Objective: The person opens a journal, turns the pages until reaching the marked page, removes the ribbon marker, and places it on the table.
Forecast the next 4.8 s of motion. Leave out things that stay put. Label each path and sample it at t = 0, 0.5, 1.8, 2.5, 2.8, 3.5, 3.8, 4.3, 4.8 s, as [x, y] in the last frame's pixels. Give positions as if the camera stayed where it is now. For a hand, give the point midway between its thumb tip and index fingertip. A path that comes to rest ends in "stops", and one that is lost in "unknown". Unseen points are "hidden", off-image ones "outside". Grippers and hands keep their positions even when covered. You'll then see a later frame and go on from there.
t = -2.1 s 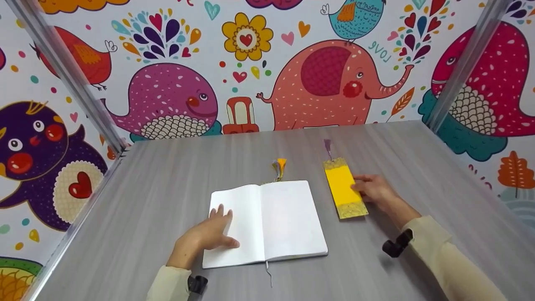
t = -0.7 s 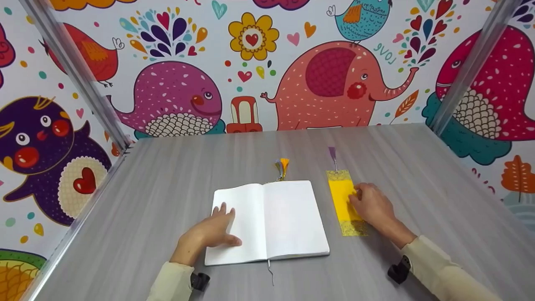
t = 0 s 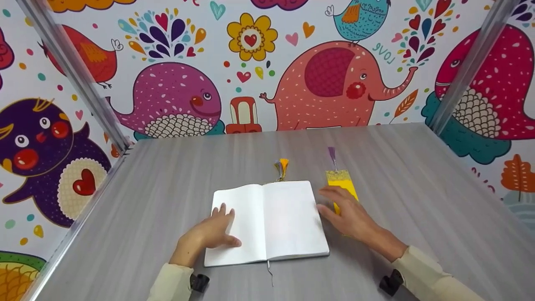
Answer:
right hand: [317, 204] [294, 229] [301, 245] [305, 212] [306, 206] [314, 198] [313, 198] [304, 198] [285, 195]

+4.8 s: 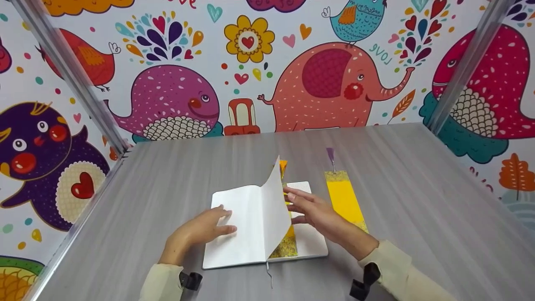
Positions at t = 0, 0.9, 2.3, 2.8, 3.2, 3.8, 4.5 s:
yellow bookmark with blue tassel: [288, 235] [288, 235] [288, 235] [288, 235] [288, 235] [279, 220] [279, 218]
left hand: [233, 223] [211, 191] [235, 227] [237, 227] unknown
right hand: [283, 197] [255, 229] unknown

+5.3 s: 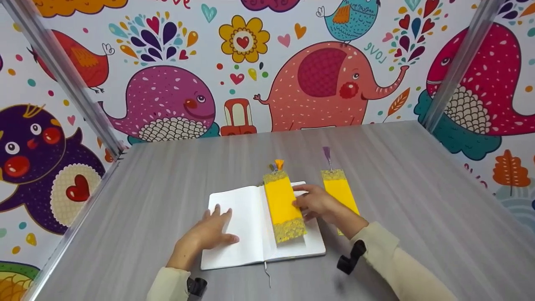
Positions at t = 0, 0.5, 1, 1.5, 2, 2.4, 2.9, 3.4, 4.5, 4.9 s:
yellow bookmark with blue tassel: [283, 207] [312, 171] [338, 152] [362, 151] [368, 179] [372, 189] [376, 195] stops
right hand: [292, 199] [320, 168] [347, 149] [370, 150] [376, 176] [381, 189] [385, 198] [382, 193] [327, 193] [304, 205]

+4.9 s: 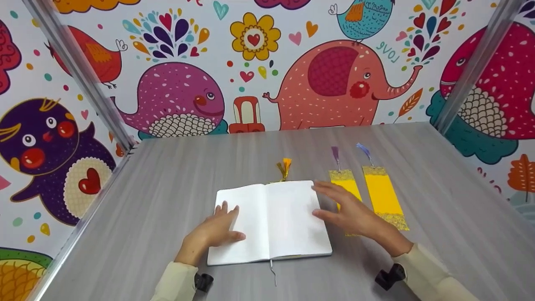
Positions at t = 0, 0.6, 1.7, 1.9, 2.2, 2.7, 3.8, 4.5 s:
right hand: [312, 205] [296, 243] [302, 249] [302, 248] [303, 246] [304, 243] [310, 207] [315, 209]

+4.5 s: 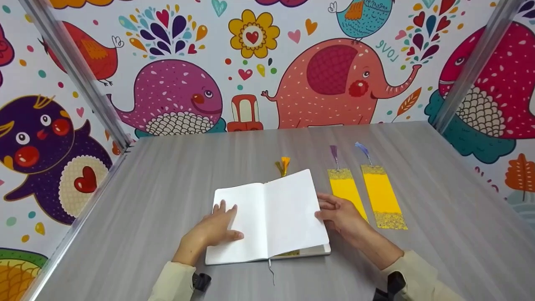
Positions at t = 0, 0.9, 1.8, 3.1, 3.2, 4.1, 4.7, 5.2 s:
left hand: [239, 223] [239, 222] [213, 186] [236, 236] unknown
right hand: [314, 208] [282, 210] [258, 247] [261, 250] [260, 246] [295, 196] [293, 204] [286, 207]

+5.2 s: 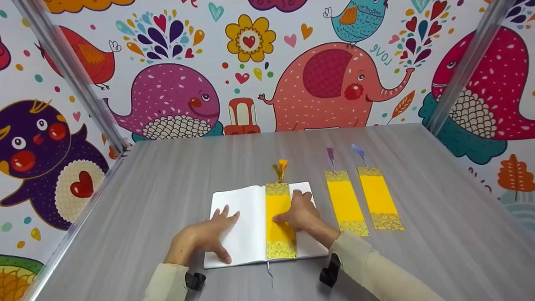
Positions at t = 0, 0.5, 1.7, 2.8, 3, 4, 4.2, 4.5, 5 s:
yellow bookmark with orange tassel: [280, 220] [282, 222] [283, 219] [283, 217] [283, 217] [284, 221] [286, 220] [289, 213] [314, 197]
right hand: [284, 209] [285, 214] [283, 216] [283, 216] [283, 216] [284, 212] [285, 208] [288, 200] [312, 184]

